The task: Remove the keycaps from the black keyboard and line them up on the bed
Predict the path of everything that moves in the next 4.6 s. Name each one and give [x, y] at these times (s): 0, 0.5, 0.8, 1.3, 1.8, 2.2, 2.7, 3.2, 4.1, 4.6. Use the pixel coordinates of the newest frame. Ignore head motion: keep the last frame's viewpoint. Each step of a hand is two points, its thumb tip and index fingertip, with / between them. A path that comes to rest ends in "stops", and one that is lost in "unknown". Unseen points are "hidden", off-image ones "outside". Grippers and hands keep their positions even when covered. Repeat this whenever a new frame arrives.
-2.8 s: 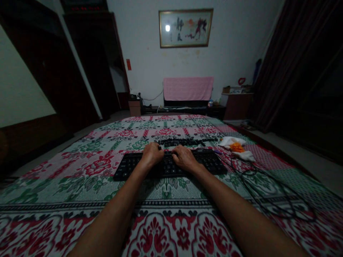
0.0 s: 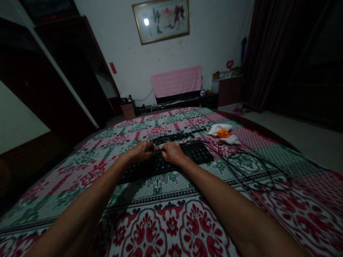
small dark-handled prying tool: [155, 149] [144, 144] [135, 147] [140, 146] [138, 144] [132, 142] [135, 144] [113, 146] [116, 147] [116, 147]
black keycap: hidden hidden hidden [153, 152] [156, 148] [162, 144] [151, 149] [162, 144] [162, 143] hidden
left hand: [152, 155]/[156, 154] [150, 151]/[149, 150] [143, 148]/[141, 146] [147, 147]/[146, 146] [148, 144]/[147, 144] [143, 141]/[142, 142] [146, 144]/[146, 146] [122, 143]/[121, 145] [125, 144]/[124, 145] [125, 144]/[124, 145]
right hand: [164, 152]/[163, 150] [164, 152]/[163, 150] [164, 152]/[163, 150] [153, 156]/[151, 153] [156, 151]/[153, 148] [163, 145]/[160, 145] [151, 150]/[149, 149] [163, 146]/[162, 145] [166, 146]/[164, 146] [162, 147]/[166, 145]

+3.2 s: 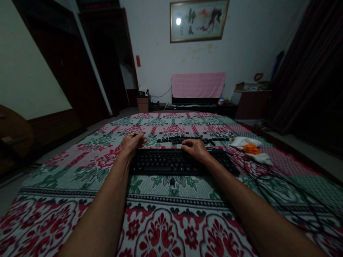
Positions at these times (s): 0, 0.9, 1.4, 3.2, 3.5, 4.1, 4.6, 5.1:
right hand: [183, 147]/[182, 145] [184, 148]/[181, 147] [179, 148]/[183, 146] [167, 156]/[165, 157] [177, 181]/[173, 179] [178, 180]/[171, 180] [156, 153]/[152, 154] [151, 152]/[146, 153]

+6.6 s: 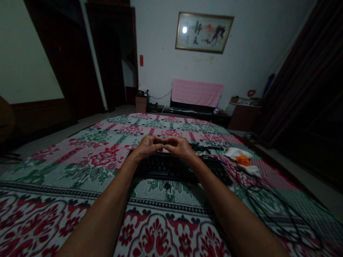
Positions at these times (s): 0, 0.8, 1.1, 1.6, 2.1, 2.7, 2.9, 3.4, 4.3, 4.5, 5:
small dark-handled prying tool: [158, 141] [155, 143] [149, 147] [145, 145] [146, 148] [147, 149] [147, 149] [149, 149] [148, 151] stops
left hand: [165, 147]/[167, 143] [159, 147]/[161, 144] [151, 149]/[153, 146] [150, 146]/[151, 145] [150, 150]/[152, 149] [149, 152]/[152, 150] [149, 152]/[152, 151] [151, 151]/[153, 151] [151, 158]/[153, 154] stops
right hand: [163, 147]/[163, 144] [170, 153]/[167, 152] [173, 153]/[170, 150] stops

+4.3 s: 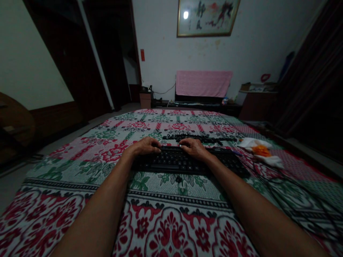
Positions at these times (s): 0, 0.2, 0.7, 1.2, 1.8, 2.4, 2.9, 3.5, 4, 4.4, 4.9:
small dark-handled prying tool: [156, 146] [157, 146] [158, 146] [158, 145] [159, 146] [159, 146] [158, 146] [161, 146] stops
left hand: [160, 152]/[161, 149] [160, 152]/[162, 150] [161, 153]/[162, 150] [162, 152]/[162, 149] [163, 151]/[162, 149] [162, 151]/[162, 149] [162, 153]/[162, 149] [167, 152]/[164, 149] [171, 153]/[165, 145] stops
right hand: [183, 147]/[178, 144] [183, 147]/[178, 144] [182, 147]/[178, 144] [182, 147]/[178, 145] [183, 147]/[178, 144] [183, 147]/[178, 145] [183, 147]/[178, 145] [183, 148]/[179, 144] [183, 147]/[179, 144] [184, 147]/[179, 144] [181, 153]/[176, 152]

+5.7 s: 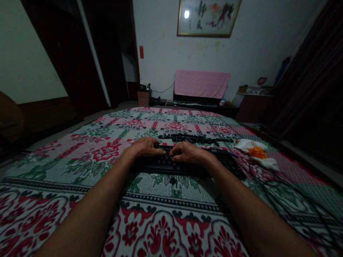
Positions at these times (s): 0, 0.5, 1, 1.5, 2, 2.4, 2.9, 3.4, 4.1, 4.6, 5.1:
small dark-handled prying tool: [158, 146] [158, 146] [157, 144] [156, 144] [151, 141] [144, 133] [141, 131] [145, 132] [149, 136] [148, 138] [150, 140]
black keycap: [173, 181] [173, 181] [173, 181] [173, 181] [173, 181] [174, 179] [174, 178] [178, 161] [184, 152] [187, 148] [187, 150]
left hand: [165, 153]/[160, 145] [165, 153]/[161, 145] [164, 151]/[160, 144] [163, 150]/[159, 143] [157, 146]/[157, 143] [151, 133]/[152, 133] [149, 131]/[148, 134] [152, 133]/[152, 136] [154, 137]/[155, 137] [153, 140]/[153, 140] [156, 143]/[156, 143]
right hand: [175, 159]/[170, 159] [175, 159]/[170, 158] [175, 152]/[173, 157] [186, 147]/[181, 148] [182, 173]/[174, 170] [181, 180]/[173, 180] [181, 180]/[174, 181] [184, 165]/[179, 162] [187, 155]/[183, 152] [189, 151]/[186, 147] [189, 152]/[186, 148]

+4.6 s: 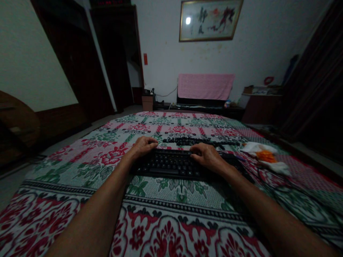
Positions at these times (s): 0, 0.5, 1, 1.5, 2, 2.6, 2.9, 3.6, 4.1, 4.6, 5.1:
small dark-handled prying tool: [153, 142] [155, 144] [156, 145] [165, 144] [163, 143] [163, 145] [162, 144] [160, 145] [161, 146] [159, 143] [163, 145]
black keycap: [191, 152] [191, 154] [191, 153] [175, 144] [177, 153] hidden hidden hidden hidden hidden hidden
left hand: [157, 144]/[158, 144] [160, 147]/[160, 147] [161, 148]/[161, 148] [172, 147]/[172, 148] [169, 146]/[168, 146] [170, 147]/[168, 149] [169, 146]/[168, 148] [164, 149]/[166, 148] [163, 150]/[166, 150] [163, 148]/[166, 147] [170, 150]/[172, 150]
right hand: [193, 155]/[190, 151] [193, 156]/[191, 152] [194, 157]/[191, 153] [179, 146]/[177, 143] [179, 155]/[176, 156] [181, 160]/[178, 163] [183, 156]/[179, 157] [176, 160]/[177, 164] [179, 158]/[173, 160] [175, 153]/[171, 149] [171, 151]/[168, 147]

